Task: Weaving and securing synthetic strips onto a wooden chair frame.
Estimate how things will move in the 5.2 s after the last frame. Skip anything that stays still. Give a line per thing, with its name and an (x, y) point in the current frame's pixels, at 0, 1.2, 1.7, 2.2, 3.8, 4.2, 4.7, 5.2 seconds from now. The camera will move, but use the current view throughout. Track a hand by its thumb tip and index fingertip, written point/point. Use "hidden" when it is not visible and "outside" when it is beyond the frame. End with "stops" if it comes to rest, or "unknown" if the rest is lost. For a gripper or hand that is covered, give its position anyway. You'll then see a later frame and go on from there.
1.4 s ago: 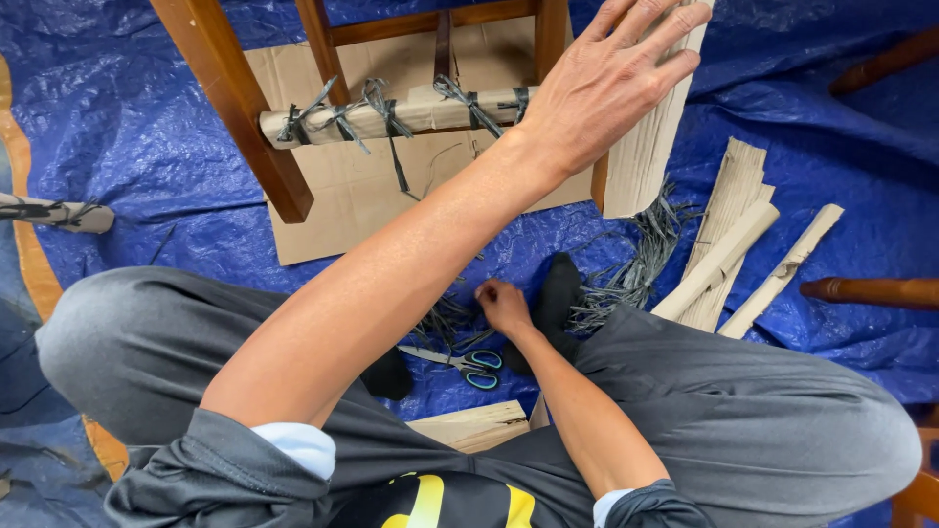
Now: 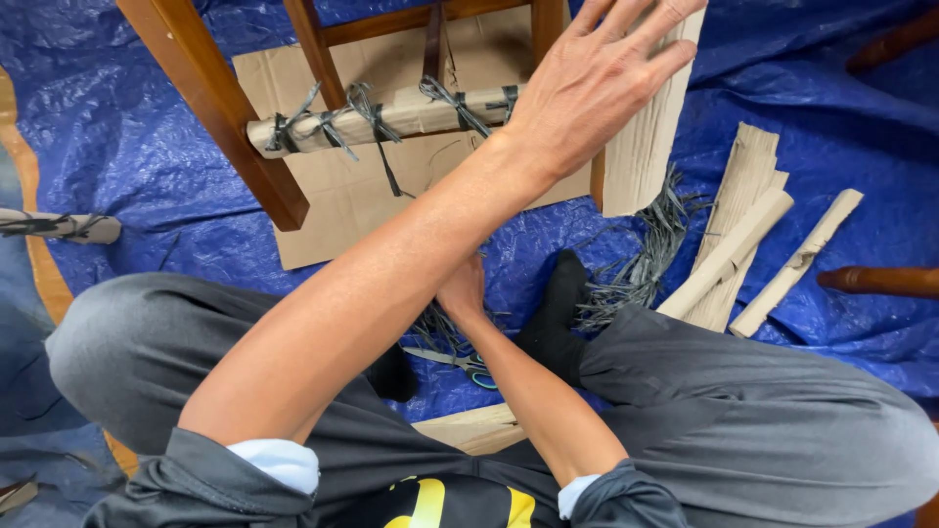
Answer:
long folded cardboard strip: (650, 117) (684, 31) outside (741, 71) stops
tied bundle of grey synthetic strips: (437, 323) (604, 230) (687, 39) (626, 18) (534, 104) (533, 106) (538, 108) (545, 114)
single grey synthetic strip: hidden hidden hidden hidden (442, 2) (450, 5) outside outside
left hand: (663, 67)/(679, 41) (634, 3)/(685, 6) (665, 18)/outside outside (456, 22)/(461, 7) outside outside outside
right hand: (438, 260)/(455, 253) (637, 251)/(634, 219) (696, 72)/(700, 32) (600, 73)/(611, 70) (544, 114)/(549, 102) (548, 113)/(552, 104) (551, 112)/(562, 105) (552, 119)/(563, 104)

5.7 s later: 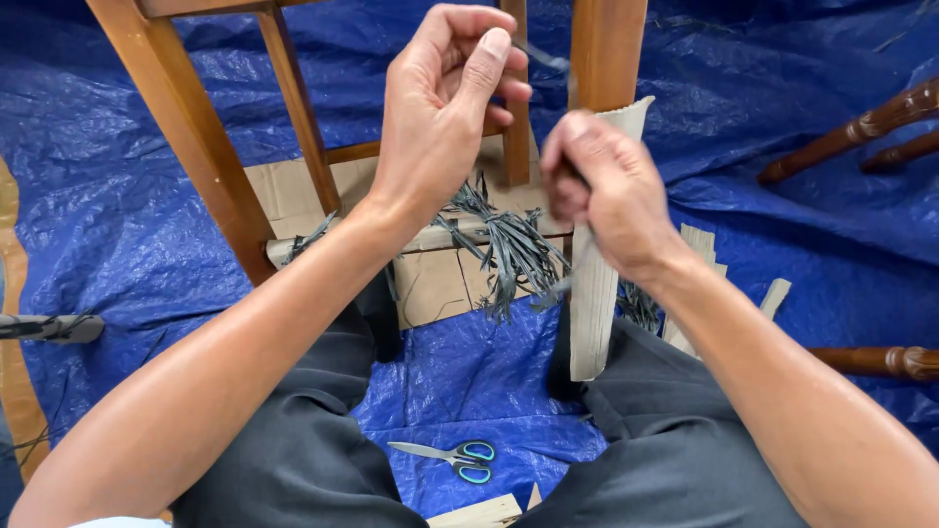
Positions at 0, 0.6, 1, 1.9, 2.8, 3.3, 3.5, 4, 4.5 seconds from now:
long folded cardboard strip: (599, 257) (604, 179) (607, 132) (598, 133) stops
tied bundle of grey synthetic strips: (502, 238) (502, 238) (502, 238) (496, 237) (462, 235) (467, 249) stops
single grey synthetic strip: (549, 63) (760, 53) hidden hidden hidden hidden hidden (580, 130) (545, 180)
left hand: (502, 47)/(512, 29) (583, 81)/(571, 82) outside/(564, 4) (531, 221)/(523, 171) (478, 249)/(500, 199) (507, 217)/(509, 202) (511, 214)/(506, 202) (506, 217)/(497, 204) (507, 225)/(501, 198)
right hand: (570, 125)/(549, 167) (757, 66)/(706, 79) (689, 142)/(684, 130) (598, 157)/(604, 166) (604, 161)/(601, 178) (605, 159)/(601, 177) (603, 157)/(607, 166) (532, 209)/(537, 189) (535, 203)/(544, 205)

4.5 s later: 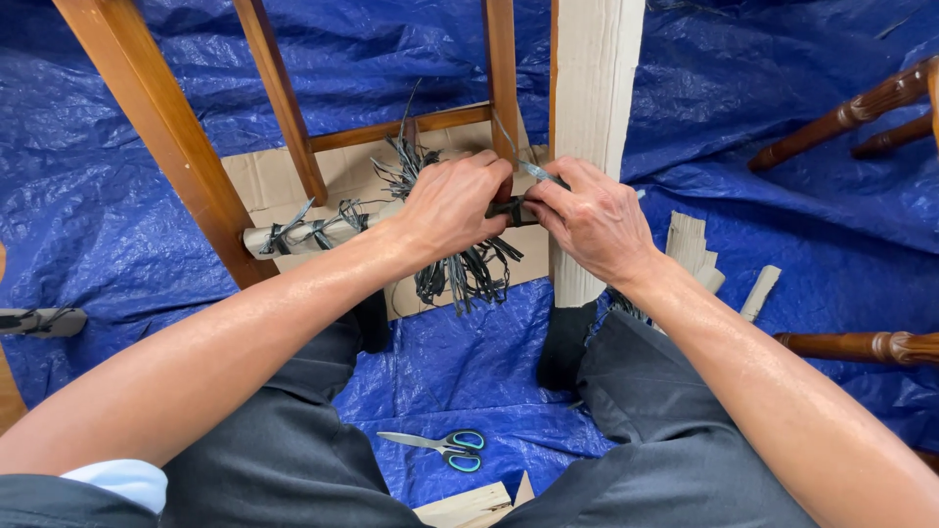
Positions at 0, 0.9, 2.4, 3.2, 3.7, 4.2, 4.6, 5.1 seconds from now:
single grey synthetic strip: (540, 173) (539, 176) (696, 22) outside outside outside outside (641, 42)
left hand: (502, 219)/(496, 191) (472, 208)/(481, 187) (553, 163)/(585, 111) (531, 3)/(558, 38) outside outside outside/(591, 3) (539, 20)/(547, 15)
right hand: (530, 196)/(540, 198) (533, 197)/(548, 208) (674, 42)/(663, 28) outside/(591, 26) outside/(597, 44) outside/(592, 15) outside/(606, 22) outside

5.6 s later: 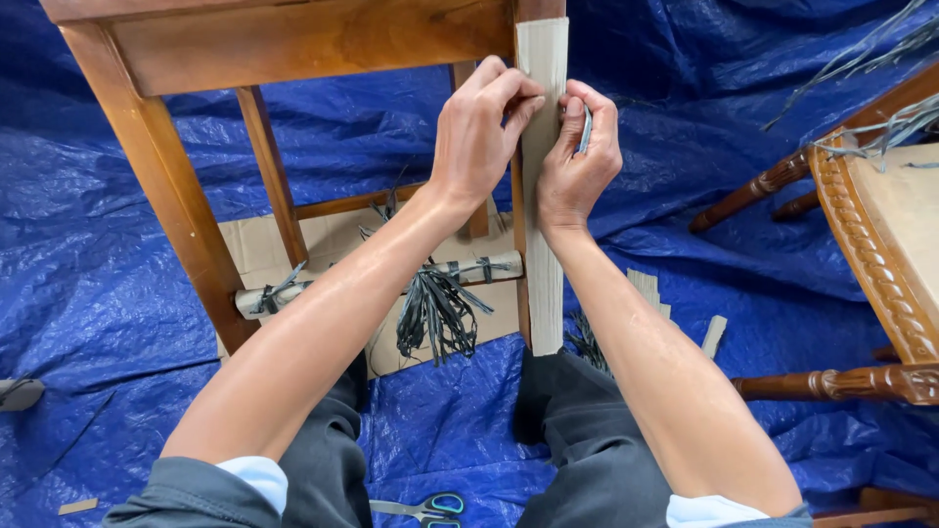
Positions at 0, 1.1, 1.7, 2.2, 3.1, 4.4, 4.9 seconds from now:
long folded cardboard strip: (540, 185) (540, 187) (538, 189) (542, 188) (546, 181) (524, 240) (391, 217)
single grey synthetic strip: (584, 129) (519, 88) (526, 96) (525, 86) (523, 209) (590, 175) (518, 325)
left hand: (536, 102)/(532, 100) (501, 100)/(488, 102) (519, 95)/(506, 95) (512, 99)/(496, 101) (533, 153)/(514, 152) (513, 178)/(517, 162) (417, 113)/(440, 113)
right hand: (571, 101)/(569, 89) (522, 95)/(527, 92) (523, 102)/(516, 93) (533, 96)/(534, 93) (529, 225)/(528, 224) (555, 173)/(548, 184) (489, 339)/(489, 331)

